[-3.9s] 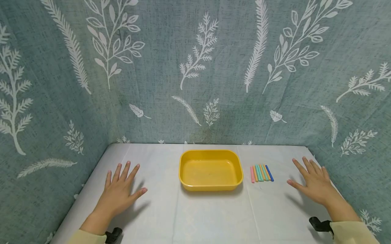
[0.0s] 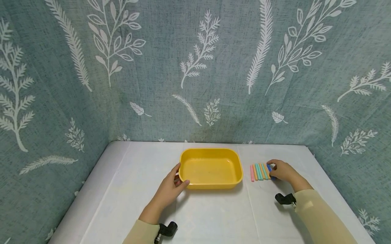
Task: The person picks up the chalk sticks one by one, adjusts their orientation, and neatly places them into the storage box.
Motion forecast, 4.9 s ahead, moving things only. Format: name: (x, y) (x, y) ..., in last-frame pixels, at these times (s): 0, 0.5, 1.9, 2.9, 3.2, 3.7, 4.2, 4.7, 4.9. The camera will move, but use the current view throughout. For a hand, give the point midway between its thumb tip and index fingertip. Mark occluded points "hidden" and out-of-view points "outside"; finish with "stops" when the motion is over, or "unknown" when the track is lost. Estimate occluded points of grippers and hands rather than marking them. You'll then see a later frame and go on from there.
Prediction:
blue chalk stick: (271, 171) (274, 172) (254, 151) (227, 148) (219, 151) (209, 156) (203, 161) (200, 167) (199, 168)
right hand: (263, 168) (266, 167) (247, 145) (220, 142) (212, 145) (203, 150) (197, 156) (193, 162) (192, 164)

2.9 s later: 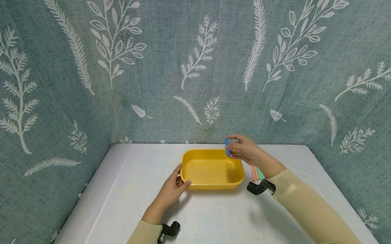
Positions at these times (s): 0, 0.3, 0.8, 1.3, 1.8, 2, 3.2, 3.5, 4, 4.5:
blue chalk stick: (227, 148) (219, 150) (210, 156) (204, 161) (201, 167) (200, 168) (198, 171) stops
right hand: (220, 142) (213, 145) (204, 151) (198, 156) (194, 163) (193, 164) (192, 167) (192, 167) (192, 167) (196, 166)

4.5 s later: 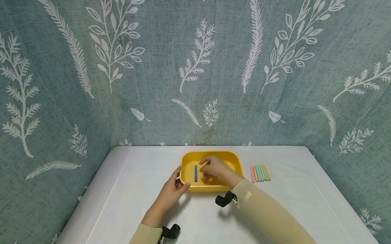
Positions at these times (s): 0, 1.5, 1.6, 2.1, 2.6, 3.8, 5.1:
right hand: (195, 167) (238, 164) (241, 164) (259, 163) (263, 164) (259, 167) (264, 166)

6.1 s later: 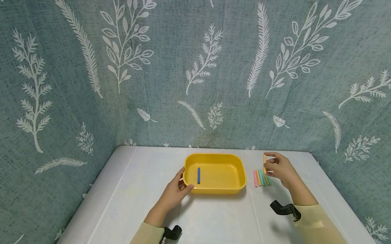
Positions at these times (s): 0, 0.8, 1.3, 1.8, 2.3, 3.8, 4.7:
orange chalk stick: (265, 164) (239, 159) (222, 161) (211, 163) (206, 168) (201, 174) (202, 175)
right hand: (259, 158) (232, 153) (216, 155) (206, 158) (201, 164) (196, 170) (198, 169)

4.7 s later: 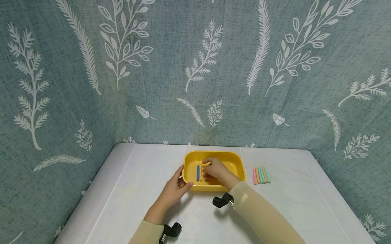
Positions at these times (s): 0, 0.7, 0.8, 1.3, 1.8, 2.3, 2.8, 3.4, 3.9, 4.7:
right hand: (197, 167) (204, 164) (205, 163) (215, 161) (225, 158) (238, 156) (249, 156) (258, 160) (261, 164) (259, 169)

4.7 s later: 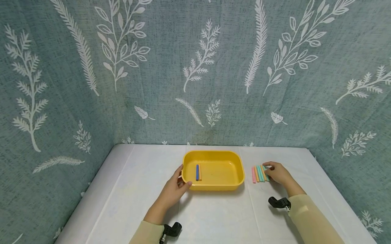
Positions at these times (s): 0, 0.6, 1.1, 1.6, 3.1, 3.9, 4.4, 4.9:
mint green chalk stick: (266, 173) (267, 173) (270, 174) (270, 173) (247, 158) (225, 159) (217, 161) (208, 163)
right hand: (258, 167) (260, 170) (263, 168) (263, 167) (241, 153) (218, 154) (210, 156) (202, 159)

